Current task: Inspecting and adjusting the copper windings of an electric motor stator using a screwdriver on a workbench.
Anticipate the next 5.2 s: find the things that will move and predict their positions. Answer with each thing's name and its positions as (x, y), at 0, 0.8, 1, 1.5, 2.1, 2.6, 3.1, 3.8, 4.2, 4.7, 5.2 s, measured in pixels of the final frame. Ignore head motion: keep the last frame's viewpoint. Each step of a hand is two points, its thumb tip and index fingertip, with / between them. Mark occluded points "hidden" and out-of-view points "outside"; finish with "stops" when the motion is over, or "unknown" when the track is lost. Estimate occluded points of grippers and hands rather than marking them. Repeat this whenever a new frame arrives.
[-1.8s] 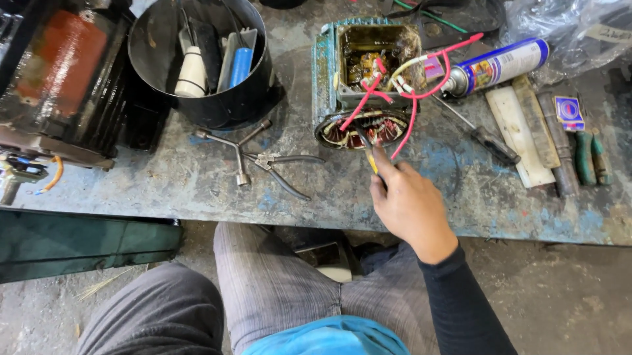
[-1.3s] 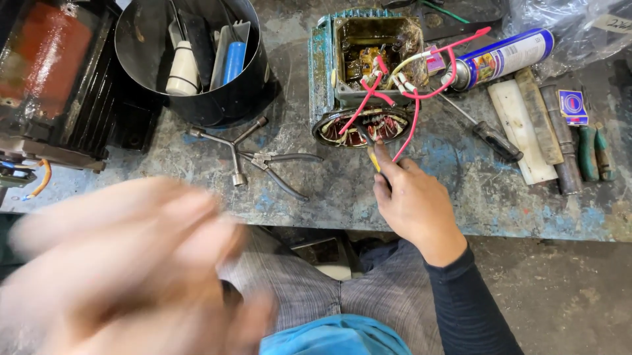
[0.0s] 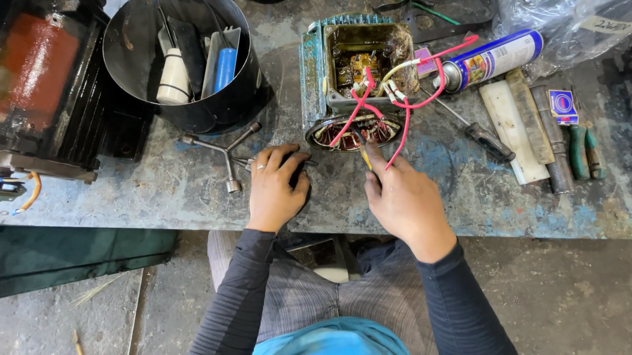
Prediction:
right hand: (370, 178)/(363, 144) (369, 173)/(363, 141) (369, 182)/(363, 149) (368, 176)/(363, 144) (367, 177)/(361, 145) (361, 171)/(359, 136) (358, 176)/(360, 140) (349, 163)/(351, 131) (353, 162)/(351, 133) (354, 162)/(353, 135) (360, 179)/(358, 146)

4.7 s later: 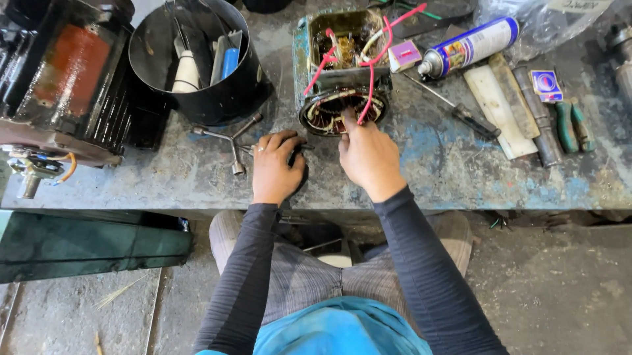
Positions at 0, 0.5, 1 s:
right hand: (343, 140)/(342, 117) (347, 152)/(345, 124) (360, 162)/(355, 131)

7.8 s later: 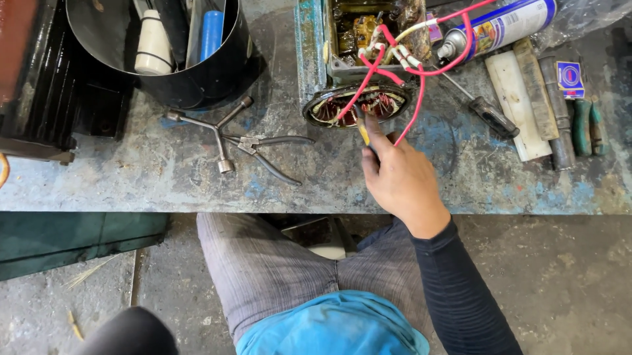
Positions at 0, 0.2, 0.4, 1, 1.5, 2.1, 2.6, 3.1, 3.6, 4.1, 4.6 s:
yellow-handled screwdriver-like tool: (363, 133) (381, 148) (394, 151) (385, 141) (384, 145) (374, 111) hidden hidden hidden (367, 145) (367, 152)
right hand: (368, 155)/(365, 118) (380, 167)/(375, 127) (382, 176)/(376, 137) (380, 173)/(368, 139) (380, 175)/(368, 138) (367, 131)/(364, 104) (358, 122)/(356, 104) (364, 153)/(361, 118) (363, 152)/(361, 117) (369, 168)/(365, 131) (367, 172)/(360, 119)

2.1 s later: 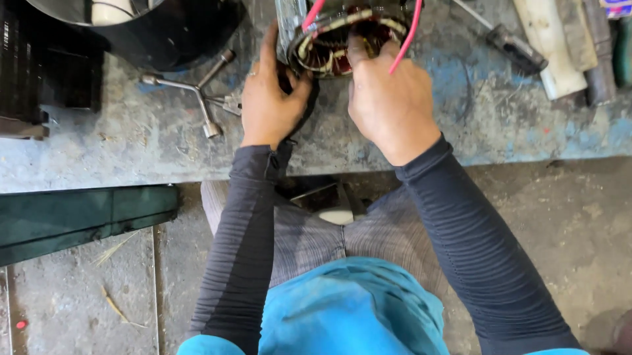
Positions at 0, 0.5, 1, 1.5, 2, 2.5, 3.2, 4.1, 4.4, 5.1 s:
yellow-handled screwdriver-like tool: (368, 47) hidden hidden hidden (361, 90) (363, 98) (360, 87) (360, 92) (360, 84) (363, 94)
right hand: (361, 73)/(356, 40) (351, 64)/(347, 42) (360, 100)/(353, 58) (359, 99)/(353, 57) (366, 117)/(358, 73) (364, 122)/(352, 60) (360, 107)/(350, 46) (363, 115)/(348, 56) (361, 108)/(349, 54) (363, 114)/(351, 60)

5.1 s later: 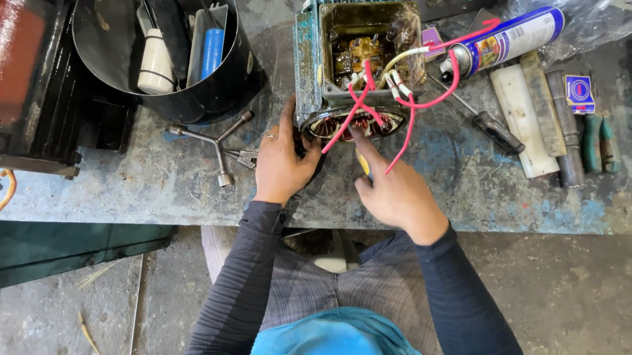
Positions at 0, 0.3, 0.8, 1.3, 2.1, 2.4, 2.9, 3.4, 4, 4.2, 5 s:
yellow-handled screwdriver-like tool: (363, 164) (364, 168) (364, 168) (365, 155) (373, 160) (370, 166) (359, 145) (362, 147) (360, 152) (360, 137) (364, 144)
right hand: (363, 181)/(355, 134) (365, 185)/(356, 140) (365, 184)/(358, 139) (364, 177)/(353, 129) (376, 182)/(353, 129) (370, 189)/(355, 136) (354, 169)/(347, 132) (355, 161)/(353, 113) (356, 165)/(351, 117) (354, 154)/(355, 109) (359, 160)/(355, 115)

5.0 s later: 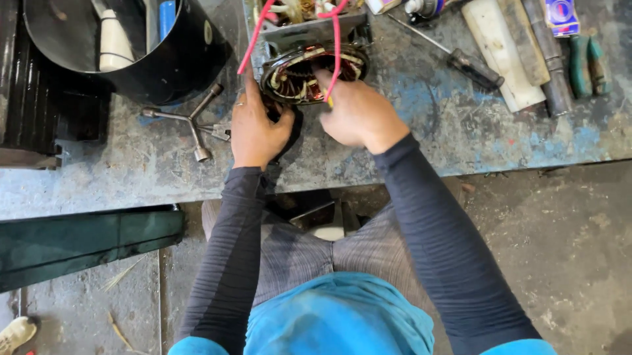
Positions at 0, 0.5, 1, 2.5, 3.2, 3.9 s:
yellow-handled screwdriver-like tool: (329, 100) (321, 93) (316, 95) (314, 85) (320, 111) (320, 101)
right hand: (325, 115)/(317, 72) (327, 110)/(317, 71) (323, 113)/(312, 74) (312, 101)/(310, 69) (314, 130)/(313, 76) (317, 119)/(312, 74)

